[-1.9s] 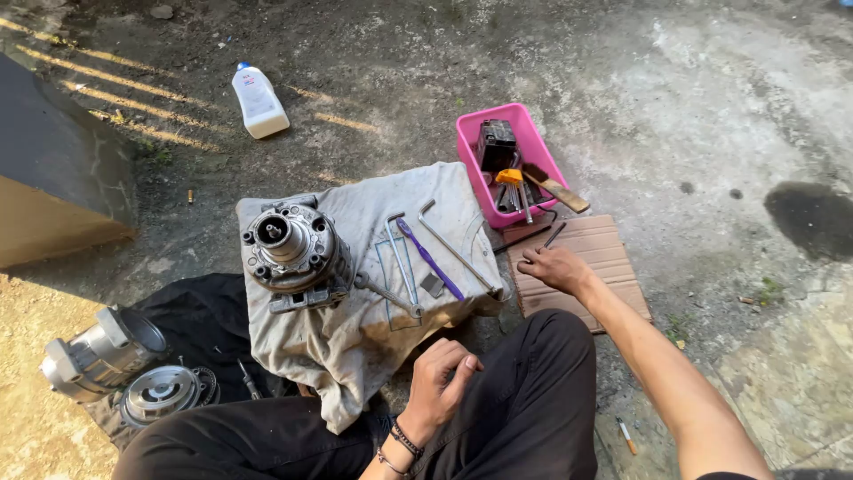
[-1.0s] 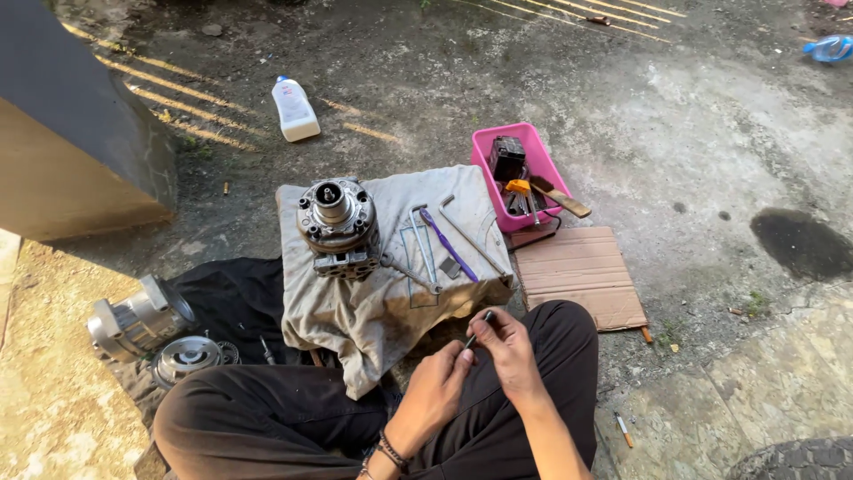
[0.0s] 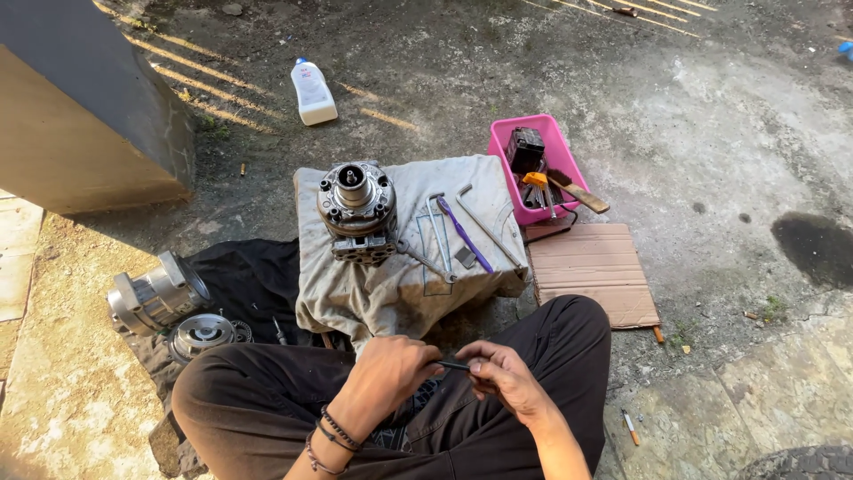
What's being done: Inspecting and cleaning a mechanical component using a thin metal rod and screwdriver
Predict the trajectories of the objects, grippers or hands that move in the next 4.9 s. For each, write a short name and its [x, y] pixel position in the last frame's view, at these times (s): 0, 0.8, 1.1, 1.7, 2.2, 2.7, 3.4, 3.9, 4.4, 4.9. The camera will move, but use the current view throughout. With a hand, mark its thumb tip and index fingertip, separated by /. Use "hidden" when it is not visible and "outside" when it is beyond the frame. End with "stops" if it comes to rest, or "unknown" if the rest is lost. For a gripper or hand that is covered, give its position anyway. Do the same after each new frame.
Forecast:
long dark metal bolt: [453, 365] [453, 353] [368, 327] [370, 326] [373, 320] [375, 310] [395, 343] [417, 340] [490, 308] [498, 322]
left hand: [437, 368]/[423, 366] [393, 354]/[384, 355] [356, 355]/[383, 338] [367, 331]/[375, 327] [379, 333]/[385, 330] [383, 317]/[395, 321] [349, 307]/[369, 310] [377, 312]/[391, 315] [386, 264]/[291, 232] [397, 228]/[318, 189]
right hand: [471, 367]/[459, 360] [456, 359]/[447, 366] [405, 357]/[400, 371] [400, 360]/[398, 364] [403, 352]/[402, 374] [404, 346]/[405, 349] [415, 365]/[415, 366] [437, 348]/[427, 364] [534, 334]/[527, 333] [539, 343]/[530, 343]

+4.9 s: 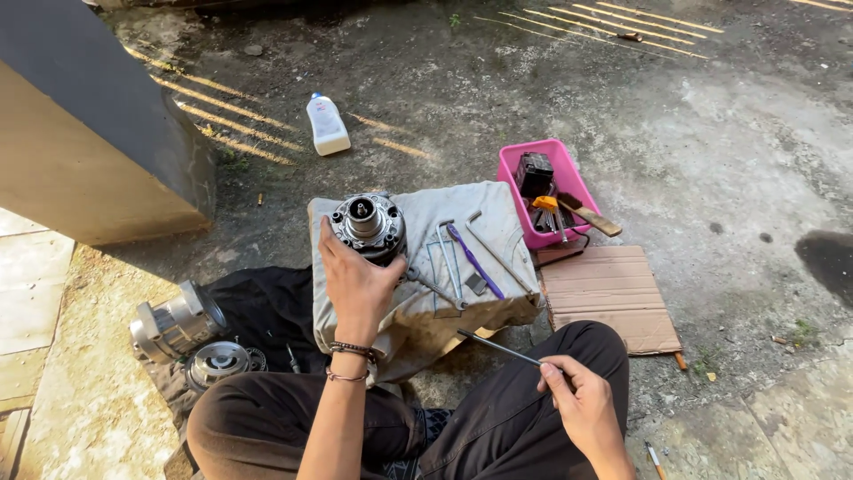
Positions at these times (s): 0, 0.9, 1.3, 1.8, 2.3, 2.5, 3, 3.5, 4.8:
long dark metal bolt: [504, 349] [384, 187] [381, 196] [387, 199] hidden hidden hidden hidden hidden
shiny silver hex key: [448, 264] [448, 264] [448, 264] [448, 264] [448, 264] [448, 264] [448, 264] [448, 264] [504, 221]
left hand: [401, 257]/[323, 222] [392, 261]/[322, 218] [391, 261]/[321, 219] [391, 262]/[322, 220] [392, 261]/[323, 218] [392, 263]/[323, 219] [380, 294]/[307, 270] [404, 378]/[383, 361] [386, 291]/[341, 192]
right hand: [546, 371]/[537, 371] [379, 154]/[386, 155] [374, 169]/[383, 172] [390, 205]/[390, 202] [389, 207]/[397, 205] [393, 206]/[398, 199] [444, 206]/[461, 231] [480, 313]/[485, 314] [489, 244]/[490, 234]

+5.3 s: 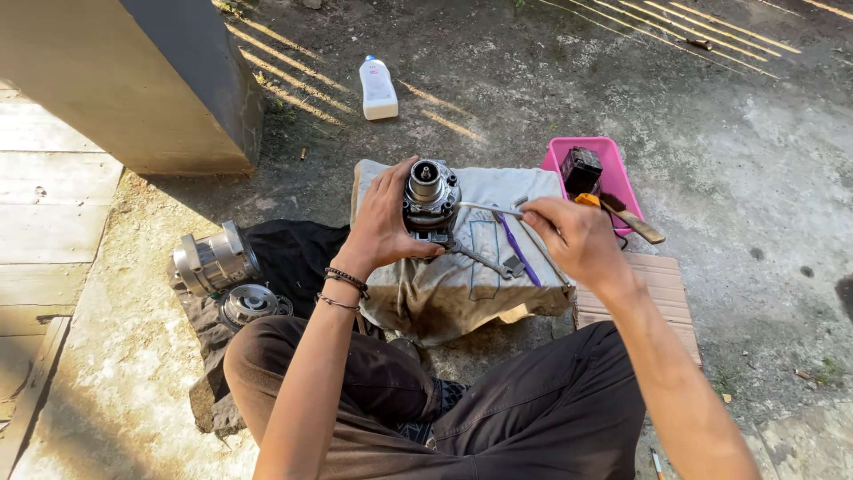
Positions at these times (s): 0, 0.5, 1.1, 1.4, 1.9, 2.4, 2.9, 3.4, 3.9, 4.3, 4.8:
shiny silver hex key: [507, 211] [495, 187] [490, 172] [497, 219] [433, 256] [512, 198] [501, 185] [497, 181] [502, 200] [425, 259] [425, 259]
left hand: [441, 254]/[418, 161] [440, 204]/[421, 157] [460, 193]/[466, 179] [458, 194]/[467, 191] [457, 195]/[463, 196] [465, 191]/[464, 186] [462, 197]/[459, 195] [459, 199]/[459, 194] [458, 197]/[459, 196] [454, 202]/[458, 199] [450, 193]/[461, 187]
right hand: [526, 215]/[522, 216] [514, 181]/[518, 188] [500, 168]/[507, 170] [506, 227]/[506, 229] [431, 251]/[421, 263] [530, 208]/[526, 206] [521, 181]/[517, 183] [517, 176]/[518, 183] [532, 208]/[518, 209] [423, 251]/[414, 261] [419, 254]/[405, 261]

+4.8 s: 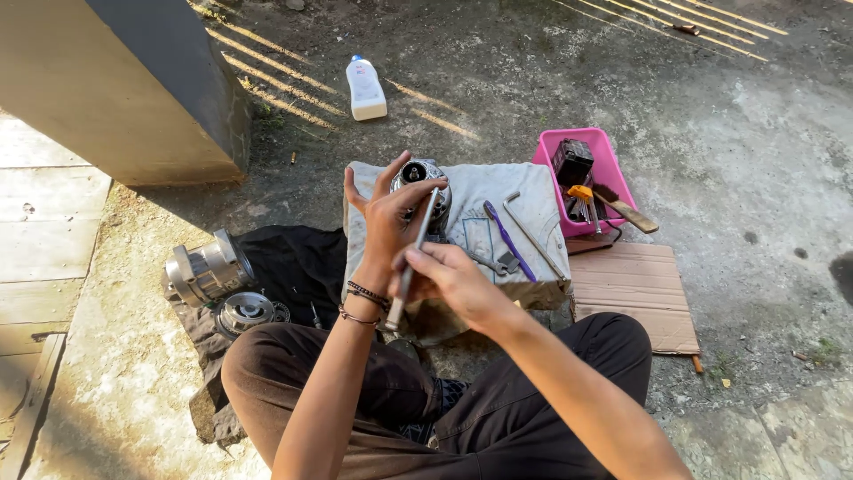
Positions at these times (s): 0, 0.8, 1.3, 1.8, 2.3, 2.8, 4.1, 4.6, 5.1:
shiny silver hex key: [413, 257] [486, 186] [477, 175] [459, 165] [425, 262] [402, 249] [468, 164] [479, 187] [398, 250]
left hand: [436, 190]/[446, 184] [441, 201]/[447, 189] [441, 202]/[442, 194] [437, 199]/[437, 190] [434, 202]/[442, 190] [437, 198]/[439, 178] [439, 190]/[441, 189] [438, 192]/[437, 191] [437, 208]/[446, 200]
right hand: [407, 252]/[393, 260] [502, 182]/[502, 184] [489, 170]/[493, 170] [467, 156]/[471, 151] [425, 252]/[420, 260] [399, 236]/[393, 248] [473, 160]/[472, 159] [494, 191]/[497, 202] [406, 230]/[393, 244]

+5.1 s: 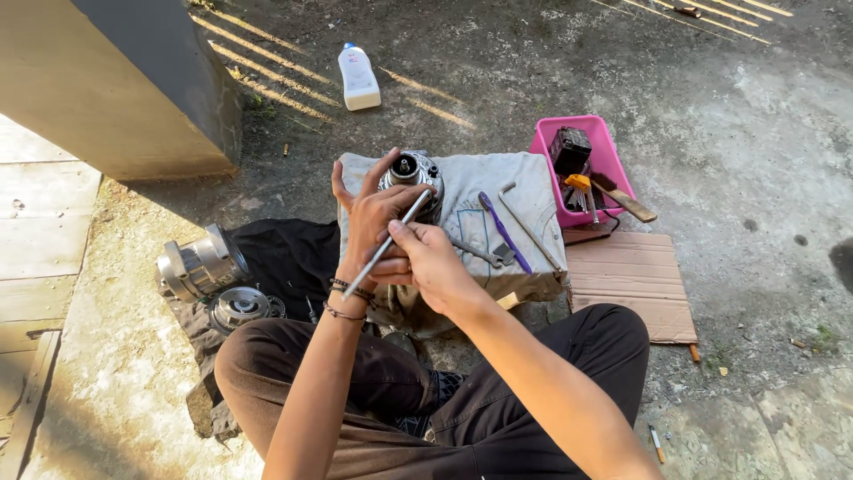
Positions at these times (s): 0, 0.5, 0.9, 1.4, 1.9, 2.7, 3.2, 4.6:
shiny silver hex key: [386, 245] [427, 207] [466, 178] [464, 175] [448, 157] [396, 252] [467, 202] [435, 157]
left hand: [424, 201]/[433, 193] [414, 193]/[419, 167] [420, 196]/[425, 169] [425, 192]/[430, 184] [422, 189]/[425, 184] stops
right hand: [394, 224]/[381, 239] [438, 218]/[422, 228] [478, 183]/[476, 186] [470, 176]/[466, 179] [453, 157]/[450, 158] [408, 221]/[390, 242] [488, 218]/[480, 213] [445, 145]/[440, 152]

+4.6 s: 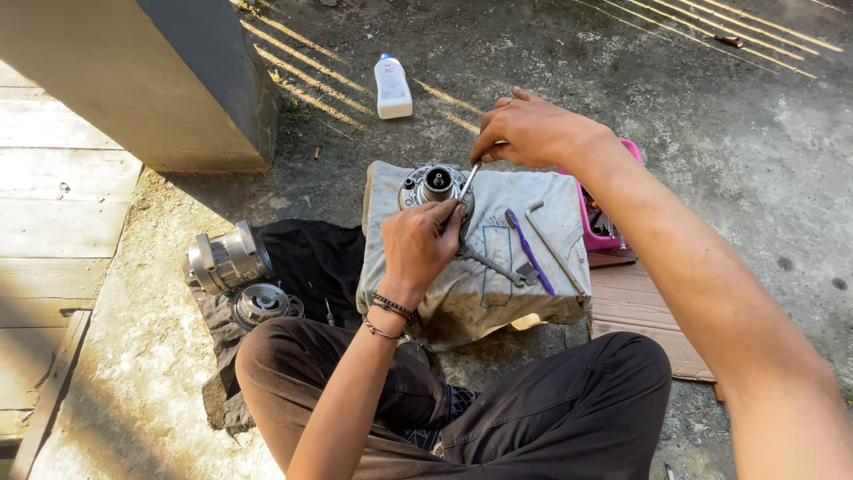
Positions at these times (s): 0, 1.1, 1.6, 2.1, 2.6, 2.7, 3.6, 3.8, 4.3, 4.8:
shiny silver hex key: [473, 171] [427, 264] [511, 209] [497, 186] [488, 183] [497, 190] [444, 269] [491, 240] [506, 187] [488, 171]
right hand: [485, 161]/[478, 166] [430, 249]/[420, 257] [523, 214]/[519, 220] [507, 185]/[502, 181] [495, 180]/[488, 178] [509, 189]/[503, 188] [436, 272]/[425, 270] [512, 267]/[506, 261] [529, 180]/[525, 182] [502, 160]/[494, 158]

